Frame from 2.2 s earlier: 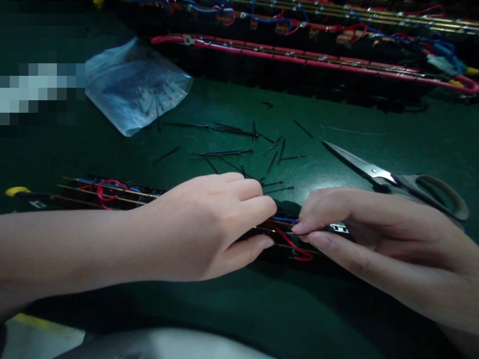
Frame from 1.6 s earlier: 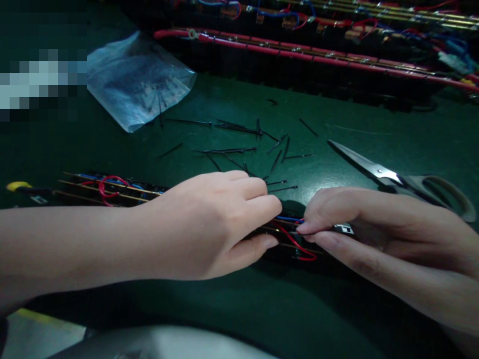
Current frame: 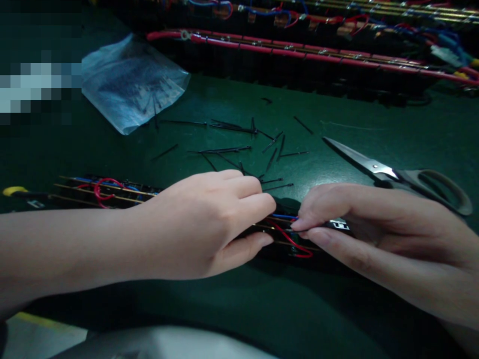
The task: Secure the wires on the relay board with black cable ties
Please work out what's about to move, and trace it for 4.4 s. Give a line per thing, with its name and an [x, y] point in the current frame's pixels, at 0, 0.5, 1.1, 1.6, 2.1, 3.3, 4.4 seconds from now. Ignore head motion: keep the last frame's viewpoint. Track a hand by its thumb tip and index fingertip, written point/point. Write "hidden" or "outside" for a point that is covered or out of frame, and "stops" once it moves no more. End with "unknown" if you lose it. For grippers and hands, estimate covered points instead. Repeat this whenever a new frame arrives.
right hand: [302, 236]/[300, 239] [302, 237]/[300, 238] [305, 239]/[300, 239] [303, 231]/[300, 235] [306, 240]/[304, 241] [309, 238]/[303, 238] [318, 249]/[307, 229]

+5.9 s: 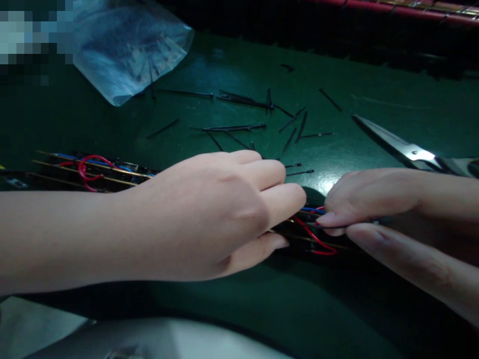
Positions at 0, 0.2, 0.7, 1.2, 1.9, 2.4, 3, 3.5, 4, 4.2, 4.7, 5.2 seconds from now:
black cable tie: [314, 225] [314, 225] [316, 225] [315, 225] [317, 225] [317, 227] [323, 219] [315, 180] [311, 185] [299, 191] [301, 197] [303, 194]
left hand: [280, 230]/[273, 219] [279, 227]/[274, 217] [280, 233]/[275, 219] [279, 233]/[272, 221] [279, 228]/[271, 217] [279, 228]/[276, 210] [260, 152]/[290, 164] [268, 190]/[288, 194] [269, 192]/[286, 197] [266, 194]/[283, 199] [269, 191]/[279, 204] [271, 194]/[264, 212]
right hand: [336, 228]/[321, 225] [338, 230]/[323, 227] [334, 223]/[316, 219] [342, 228]/[327, 228] [353, 227]/[339, 237] [343, 224]/[339, 240] [346, 223]/[337, 234] [345, 185]/[327, 192] [352, 190]/[336, 197] [348, 231]/[327, 232] [318, 251]/[284, 238] [317, 247]/[287, 237]

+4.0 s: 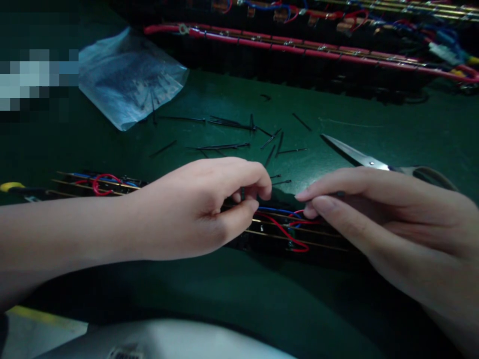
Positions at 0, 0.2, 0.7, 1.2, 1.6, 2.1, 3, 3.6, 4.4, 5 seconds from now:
black cable tie: [282, 192] [275, 198] [279, 202] [279, 200] [262, 207] [258, 208] [261, 205] [267, 208] [268, 211] hidden
left hand: [251, 199]/[265, 203] [249, 201]/[263, 205] [252, 199]/[262, 210] [253, 201]/[250, 217] [244, 196]/[249, 210] [242, 192]/[246, 206] [249, 197]/[261, 202] [256, 200]/[269, 212] [256, 212]/[270, 210] [257, 212]/[263, 218]
right hand: [310, 195]/[299, 201] [309, 227]/[293, 228] [287, 245]/[265, 237] [289, 243]/[266, 236] [286, 227]/[280, 236] [280, 228]/[269, 232] [284, 229]/[272, 237] [284, 225]/[269, 234] [285, 227]/[277, 240] [285, 226]/[275, 236]

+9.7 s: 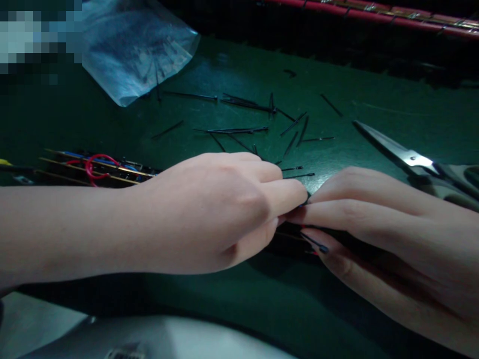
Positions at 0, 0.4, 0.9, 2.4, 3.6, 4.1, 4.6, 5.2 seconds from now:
black cable tie: [314, 242] [314, 242] [312, 241] [300, 205] [290, 204] [295, 208] [305, 200] [308, 200]
left hand: [274, 212]/[281, 216] [270, 213]/[276, 217] [273, 211]/[282, 211] [273, 201]/[295, 205] [272, 189]/[281, 205] [284, 201]/[288, 211] [279, 199]/[286, 212] [276, 201]/[280, 210]
right hand: [315, 234]/[299, 234] [315, 235]/[295, 234] [313, 238]/[306, 246] [323, 219]/[315, 221] [319, 234]/[311, 246] [314, 232]/[307, 239] [319, 234]/[298, 235] [320, 243]/[290, 247]

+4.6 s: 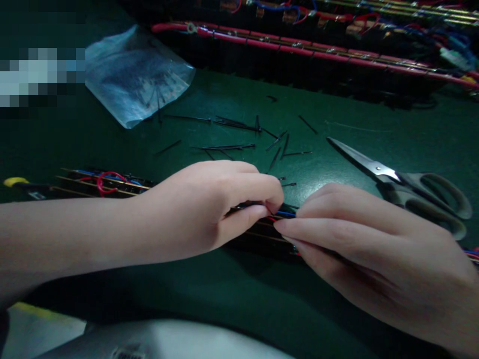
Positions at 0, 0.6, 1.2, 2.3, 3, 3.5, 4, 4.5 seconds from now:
left hand: [263, 206]/[270, 217] [261, 207]/[266, 216] [261, 212]/[266, 216] [261, 213]/[265, 219] [264, 215]/[264, 220] [259, 216]/[264, 220] stops
right hand: [296, 234]/[277, 235] [297, 242]/[272, 246] [298, 244]/[274, 244] [293, 243]/[272, 248] [294, 248]/[280, 253] [293, 246]/[277, 250] [294, 247]/[281, 252] [296, 245]/[278, 249]

